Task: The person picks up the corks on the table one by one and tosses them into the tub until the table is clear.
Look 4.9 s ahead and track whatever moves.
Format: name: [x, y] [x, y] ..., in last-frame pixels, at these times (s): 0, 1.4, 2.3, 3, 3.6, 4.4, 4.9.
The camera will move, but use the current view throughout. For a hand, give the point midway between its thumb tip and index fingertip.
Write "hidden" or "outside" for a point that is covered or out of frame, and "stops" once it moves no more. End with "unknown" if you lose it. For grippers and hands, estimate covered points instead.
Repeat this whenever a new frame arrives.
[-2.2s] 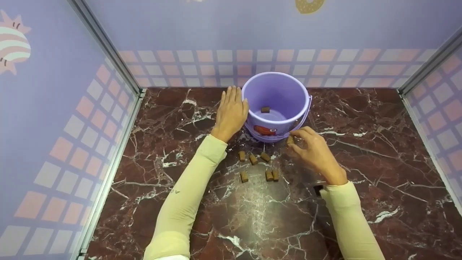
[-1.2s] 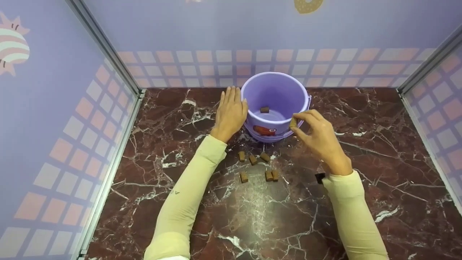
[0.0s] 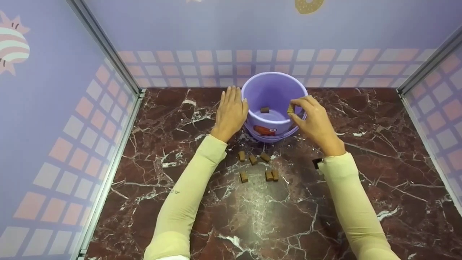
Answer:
right hand: [288, 106] [286, 104] [288, 105] [290, 111] [287, 122] [283, 140] [281, 147]

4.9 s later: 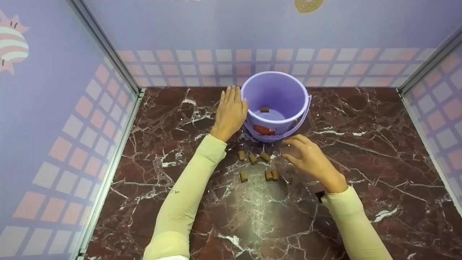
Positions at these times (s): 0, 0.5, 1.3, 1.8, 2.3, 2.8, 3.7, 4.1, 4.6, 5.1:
right hand: [280, 147] [279, 152] [277, 158] [275, 161] [274, 165] [272, 167] stops

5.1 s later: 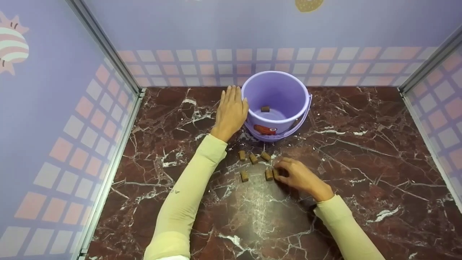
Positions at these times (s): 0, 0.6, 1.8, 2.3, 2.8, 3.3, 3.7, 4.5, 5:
small brown cork: [276, 173] [276, 170] [278, 159] [279, 155] [280, 150] [281, 144] [282, 136] [283, 124] [283, 118]
right hand: [273, 170] [274, 167] [275, 156] [277, 152] [277, 148] [279, 141] [280, 136] [282, 123] [281, 117]

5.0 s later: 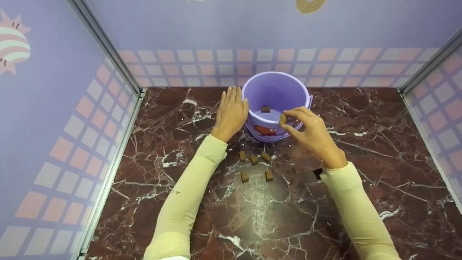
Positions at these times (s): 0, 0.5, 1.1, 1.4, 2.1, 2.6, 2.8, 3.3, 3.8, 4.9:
small brown cork: [283, 118] [281, 115] [280, 111] [280, 110] [280, 107] [280, 107] hidden hidden hidden hidden
right hand: [282, 117] [279, 113] [278, 109] [278, 108] [277, 106] [277, 105] [277, 105] [277, 105] [278, 106] [282, 112]

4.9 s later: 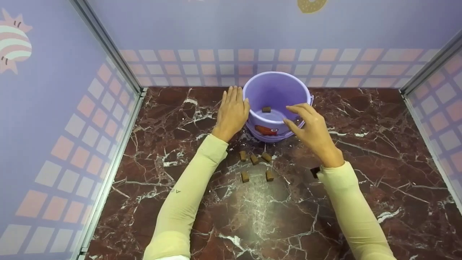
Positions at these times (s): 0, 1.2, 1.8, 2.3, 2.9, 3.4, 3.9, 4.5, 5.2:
right hand: [283, 112] [279, 128] [276, 133] [274, 138] [272, 141] [271, 143] [269, 146] [266, 152] [263, 153]

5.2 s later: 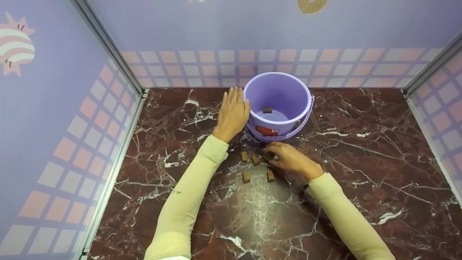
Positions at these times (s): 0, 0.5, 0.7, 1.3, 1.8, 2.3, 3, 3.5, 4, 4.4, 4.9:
small brown cork: [268, 157] [268, 157] [267, 157] [268, 157] [269, 158] [269, 156] [270, 155] [270, 153] [270, 148] [273, 140] [274, 134]
right hand: [264, 154] [263, 155] [262, 156] [263, 156] [264, 156] [265, 155] [266, 153] [266, 152] [266, 146] [269, 138] [270, 132]

